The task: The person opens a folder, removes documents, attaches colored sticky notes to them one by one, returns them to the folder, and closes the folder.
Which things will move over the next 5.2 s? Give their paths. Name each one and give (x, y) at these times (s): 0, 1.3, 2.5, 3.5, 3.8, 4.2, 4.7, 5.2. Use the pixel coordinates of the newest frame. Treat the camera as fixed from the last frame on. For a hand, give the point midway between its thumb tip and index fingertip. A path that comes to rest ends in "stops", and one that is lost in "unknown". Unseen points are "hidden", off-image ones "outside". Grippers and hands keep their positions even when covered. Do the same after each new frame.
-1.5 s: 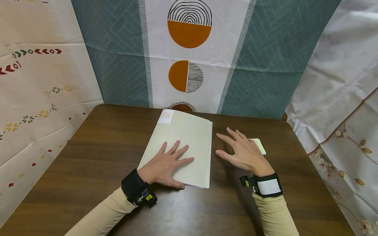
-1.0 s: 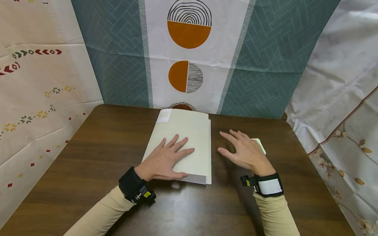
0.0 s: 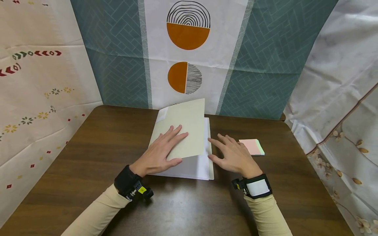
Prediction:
cream folder with metal clip: (180, 136) (178, 133) (163, 130) (161, 127) (160, 125) (159, 124) (159, 123) (151, 124)
left hand: (183, 146) (179, 141) (161, 132) (159, 136) (159, 137) (159, 137) (159, 137) (151, 128)
right hand: (207, 147) (194, 166) stops

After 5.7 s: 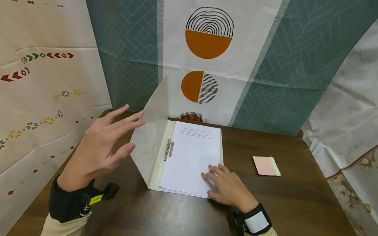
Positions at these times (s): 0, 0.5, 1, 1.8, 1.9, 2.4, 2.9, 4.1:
cream folder with metal clip: (159, 144) (159, 145) (160, 149) (161, 151) (162, 151) (162, 152) (163, 151) (171, 152)
left hand: (140, 131) (113, 127) (108, 136) unknown
right hand: (204, 185) (204, 185) (204, 185) (204, 186) (204, 185) (204, 186) (204, 186) (213, 188)

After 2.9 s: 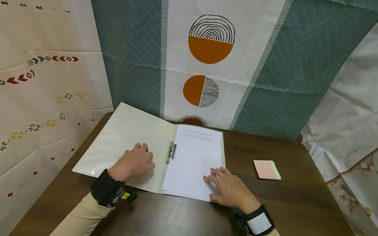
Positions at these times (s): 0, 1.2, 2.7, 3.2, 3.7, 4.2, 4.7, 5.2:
cream folder with metal clip: (165, 153) (174, 154) (184, 156) (180, 155) stops
left hand: (148, 163) (175, 177) (188, 182) stops
right hand: (205, 189) (214, 191) (218, 177) (202, 166) (191, 164) (186, 166) stops

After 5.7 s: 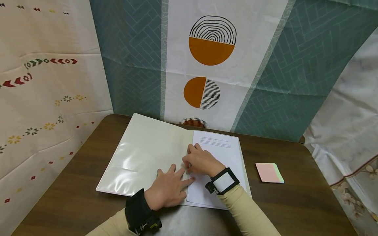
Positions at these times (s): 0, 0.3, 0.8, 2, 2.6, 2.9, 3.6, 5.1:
right hand: (187, 171) (186, 172) (187, 172) (188, 173) (187, 169) (186, 166) (186, 158) (192, 146)

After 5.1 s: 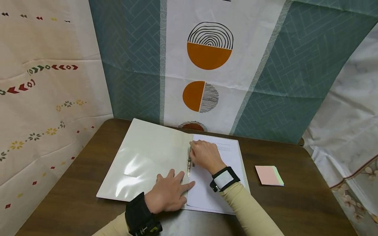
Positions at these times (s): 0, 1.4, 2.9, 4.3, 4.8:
right hand: (191, 149) (187, 149) (234, 155) (237, 157) (237, 156)

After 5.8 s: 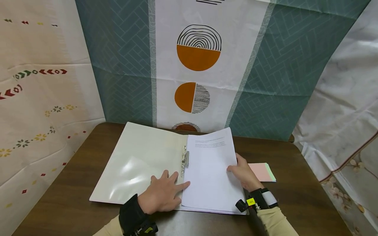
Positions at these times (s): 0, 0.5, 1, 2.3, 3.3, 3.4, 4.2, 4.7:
cream folder with metal clip: (176, 165) (176, 165) (176, 166) (148, 160) (144, 159) stops
stack of white printed documents: (213, 170) (221, 169) (223, 167) (226, 166) (217, 177) (216, 179) (207, 194) (205, 197)
left hand: (183, 191) (183, 193) (183, 194) (152, 186) (148, 184) stops
right hand: (227, 160) (237, 159) (241, 158) (244, 157) (235, 168) (234, 170) (223, 186) (221, 189)

